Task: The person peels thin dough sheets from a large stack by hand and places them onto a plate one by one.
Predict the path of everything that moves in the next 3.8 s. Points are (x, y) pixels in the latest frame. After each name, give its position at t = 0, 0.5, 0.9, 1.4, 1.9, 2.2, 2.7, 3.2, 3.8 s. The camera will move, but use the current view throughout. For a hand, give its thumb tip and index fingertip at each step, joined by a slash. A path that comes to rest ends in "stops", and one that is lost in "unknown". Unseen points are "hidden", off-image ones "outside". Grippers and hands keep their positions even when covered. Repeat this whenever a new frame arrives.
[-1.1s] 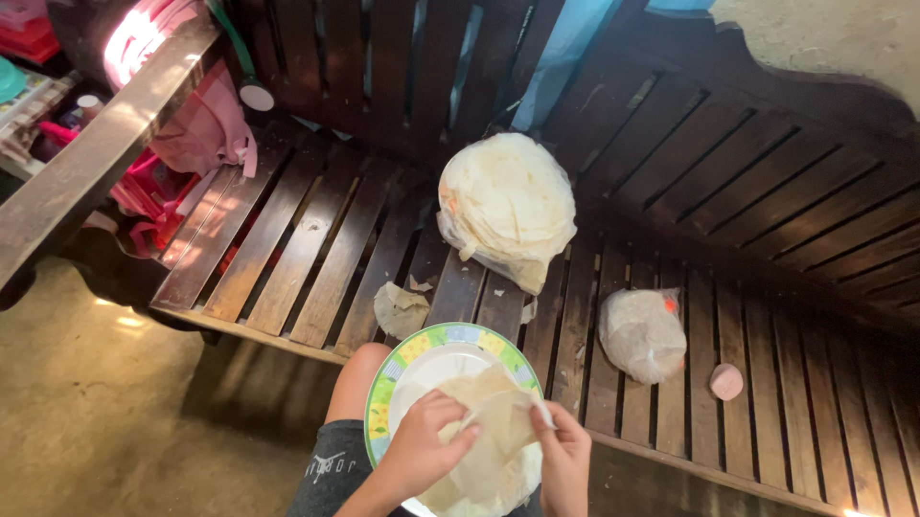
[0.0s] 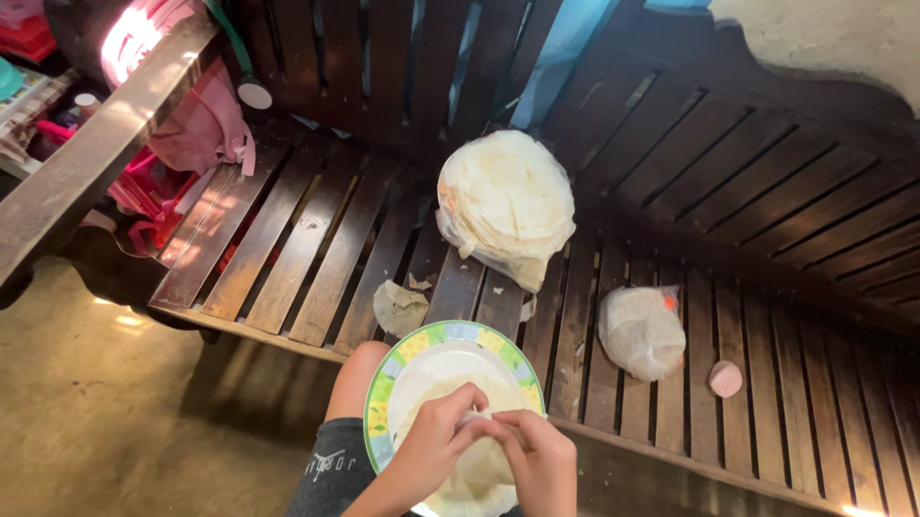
thin translucent dough sheet: (484, 448) (489, 434) (496, 443) (513, 418) (513, 420) (519, 403) (519, 385) (532, 388) (633, 436)
round layered dough sheets: (463, 467) (463, 456) (462, 452) (467, 458) (458, 451) (461, 445) (471, 457) (460, 446) (463, 447)
left hand: (491, 418)/(481, 418) (473, 427)/(472, 416) (483, 436)/(491, 414) (453, 410)/(448, 403) (509, 403)/(486, 413) (512, 422)/(501, 420) (474, 391)/(462, 399) (500, 415)/(511, 414) (408, 383)/(416, 376)
right hand: (487, 431)/(497, 418) (516, 415)/(525, 416) (492, 431)/(503, 423) (564, 400)/(554, 395) (532, 415)/(518, 406) (529, 419)/(524, 413) (546, 412)/(536, 398) (512, 421)/(530, 395) (613, 424)/(630, 413)

